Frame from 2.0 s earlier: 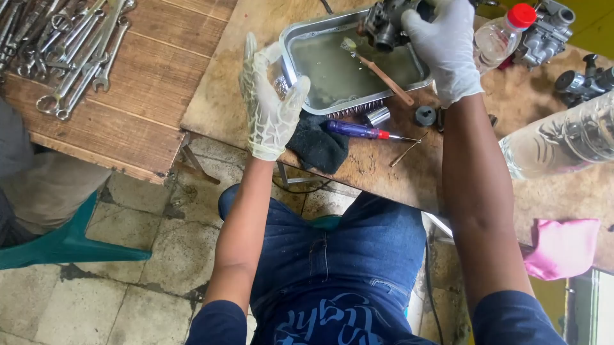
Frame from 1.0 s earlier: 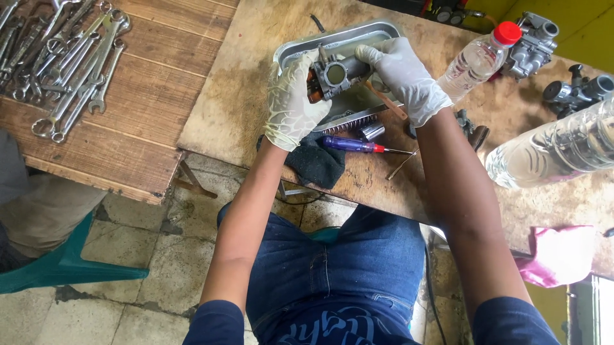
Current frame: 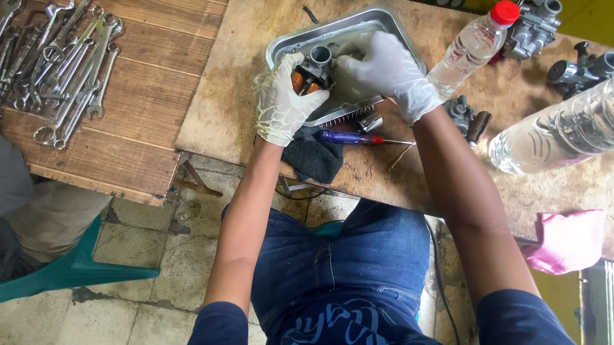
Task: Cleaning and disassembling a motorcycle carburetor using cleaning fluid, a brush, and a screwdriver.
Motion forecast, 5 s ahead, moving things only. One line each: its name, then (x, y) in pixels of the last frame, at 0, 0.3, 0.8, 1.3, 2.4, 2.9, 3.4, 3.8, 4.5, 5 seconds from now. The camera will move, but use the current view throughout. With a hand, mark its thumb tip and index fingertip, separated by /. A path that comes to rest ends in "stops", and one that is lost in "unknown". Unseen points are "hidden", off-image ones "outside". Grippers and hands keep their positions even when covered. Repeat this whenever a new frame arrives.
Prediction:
orange carburetor float: (304, 83) (305, 85) (304, 87) (305, 87) (305, 88) (313, 75) (315, 70) (312, 59) (317, 56) (320, 55)
thin bent metal rod: (400, 157) (400, 157) (398, 164) (399, 164) hidden (342, 53) (345, 39) (341, 33) (350, 42) (357, 49)
left hand: (327, 92)/(305, 59) (325, 91)/(303, 59) (321, 105)/(301, 50) (314, 100)/(303, 49) (332, 98)/(306, 50) (323, 101)/(305, 47) (326, 89)/(301, 50) (321, 81)/(298, 46) (322, 78)/(301, 43) (321, 76)/(302, 41)
right hand: (345, 59)/(337, 60) (383, 65)/(375, 64) (414, 153)/(406, 152) (408, 152)/(405, 153) (323, 85)/(340, 81) (334, 59)/(347, 71) (332, 48)/(352, 60) (331, 36)/(336, 54) (362, 16)/(365, 26) (341, 60)/(345, 54)

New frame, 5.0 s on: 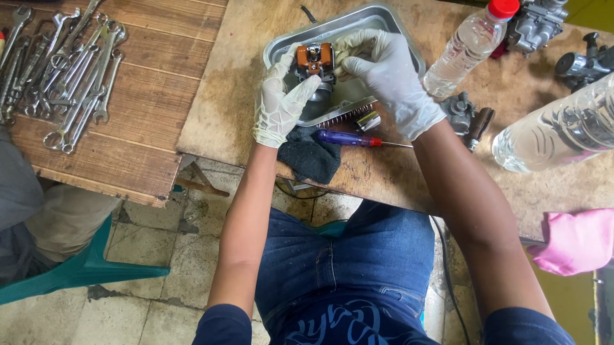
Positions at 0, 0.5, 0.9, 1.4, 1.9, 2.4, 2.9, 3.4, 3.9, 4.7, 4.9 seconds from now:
grey carburetor body: (313, 77) (321, 76) (323, 75) (325, 75) (324, 75) (324, 75) (325, 75) (327, 76) (325, 77) (321, 76) (321, 75)
thin bent metal rod: (351, 50) (369, 64) (375, 61) (372, 63) (371, 65) (365, 68) (362, 70) stops
left hand: (317, 78)/(297, 43) (318, 78)/(299, 43) (321, 78)/(301, 42) (321, 76)/(300, 43) (321, 76)/(300, 42) (320, 76)/(300, 42) (321, 78)/(301, 44) (306, 72)/(306, 65) (307, 71)/(307, 70) (302, 71)/(305, 73) (299, 70)/(302, 77)
right hand: (335, 62)/(339, 55) (342, 69)/(340, 75) (351, 59)/(345, 63) (348, 59)/(342, 63) (349, 61)/(342, 66) (343, 63)/(337, 66) (340, 63)/(336, 68) (341, 63)/(337, 74) (335, 64)/(336, 65) (333, 69)/(335, 70) (334, 70)/(334, 71)

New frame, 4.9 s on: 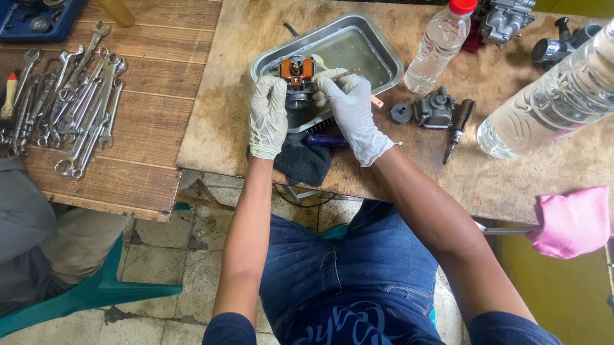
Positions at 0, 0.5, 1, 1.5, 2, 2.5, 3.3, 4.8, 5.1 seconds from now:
grey carburetor body: (297, 83) (298, 87) (296, 88) (295, 86) (296, 86) (307, 88) (307, 88) (311, 86) (303, 88)
orange carburetor float: (296, 69) (297, 74) (298, 74) (297, 73) (298, 73) (302, 68) (328, 57) (324, 52) (324, 52)
thin bent metal rod: (337, 77) (356, 68) (321, 67) (318, 69) (320, 69) (324, 69) (346, 61) (337, 64) (331, 68)
left hand: (280, 81)/(285, 87) (281, 83)/(284, 90) (277, 86)/(284, 94) (277, 85)/(283, 93) (269, 83)/(275, 93) (271, 84)/(278, 91) (284, 84)/(289, 94) (296, 92)/(268, 63) (317, 106)/(283, 59)
right hand: (313, 78)/(314, 79) (331, 76)/(323, 73) (311, 86)/(306, 58) (310, 83)/(307, 55) (311, 83)/(310, 56) (312, 76)/(308, 53) (331, 67)/(338, 80) (328, 78)/(330, 46) (322, 80)/(326, 56)

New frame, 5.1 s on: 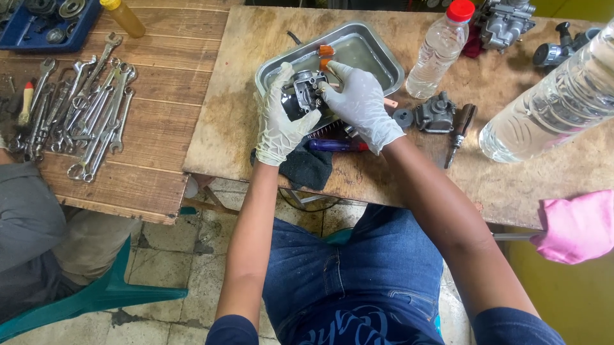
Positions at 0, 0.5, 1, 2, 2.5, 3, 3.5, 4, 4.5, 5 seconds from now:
thin bent metal rod: (333, 73) (342, 71) (352, 134) hidden hidden hidden hidden hidden (383, 165) (383, 165)
screwdriver shaft with red collar: (364, 147) (364, 147) (364, 147) hidden hidden hidden (358, 148) (382, 152) (367, 141) (352, 129)
left hand: (319, 110)/(286, 65) (317, 116)/(294, 77) (317, 116)/(294, 78) (313, 115)/(286, 78) (313, 115)/(285, 78) (313, 117)/(285, 79) (314, 116)/(285, 79) (312, 116)/(286, 79) (317, 117)/(294, 80) (318, 116)/(294, 79)
right hand: (324, 85)/(328, 61) (342, 83)/(332, 62) (379, 134)/(367, 133) (358, 159)/(361, 143) (354, 152)/(355, 136) (363, 153)/(352, 131) (359, 155)/(353, 129) (386, 161)/(389, 151) (389, 137)/(385, 128) (395, 123)/(381, 121)

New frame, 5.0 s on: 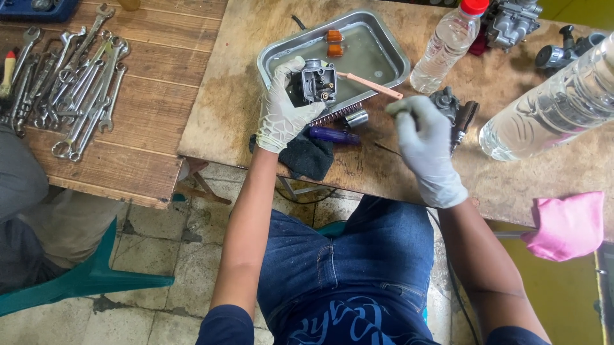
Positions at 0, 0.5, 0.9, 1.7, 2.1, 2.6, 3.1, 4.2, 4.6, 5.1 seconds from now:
screwdriver shaft with red collar: (357, 119) (342, 106) (334, 110) (389, 112) (380, 114) (386, 122) (384, 122) (411, 145) (426, 134) (432, 139)
right hand: (403, 114)/(389, 111) (332, 97)/(328, 90) (331, 96)/(325, 92) (387, 124)/(387, 131) (374, 123)/(377, 131) (389, 132)/(388, 138) (389, 135)/(392, 136) (424, 115)/(415, 111) (449, 113)/(441, 103) (445, 123)/(440, 117)

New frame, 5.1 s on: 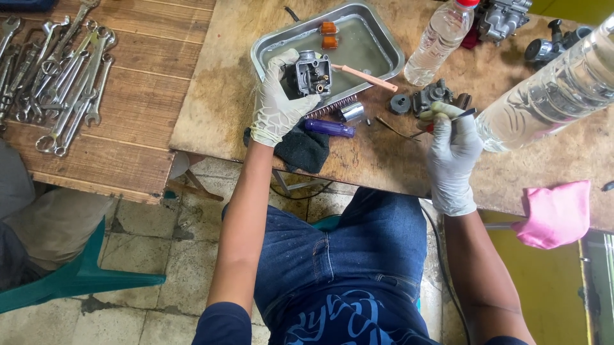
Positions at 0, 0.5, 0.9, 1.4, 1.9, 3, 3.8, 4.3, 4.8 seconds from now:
purple screwdriver handle: (329, 128) (329, 128) (329, 128) (329, 128) (329, 128) (311, 125) (309, 125) (306, 124) (304, 123)
screwdriver shaft with red collar: (428, 129) (399, 106) (401, 92) (427, 102) (405, 122) (346, 120) (340, 120) (332, 119) (338, 120)
right hand: (441, 113)/(436, 107) (391, 111)/(393, 126) (401, 99)/(390, 108) (407, 108)/(401, 105) (382, 120)/(384, 112) (345, 121)/(335, 107) (335, 122)/(329, 108) (327, 119)/(323, 109) (316, 131)/(320, 106)

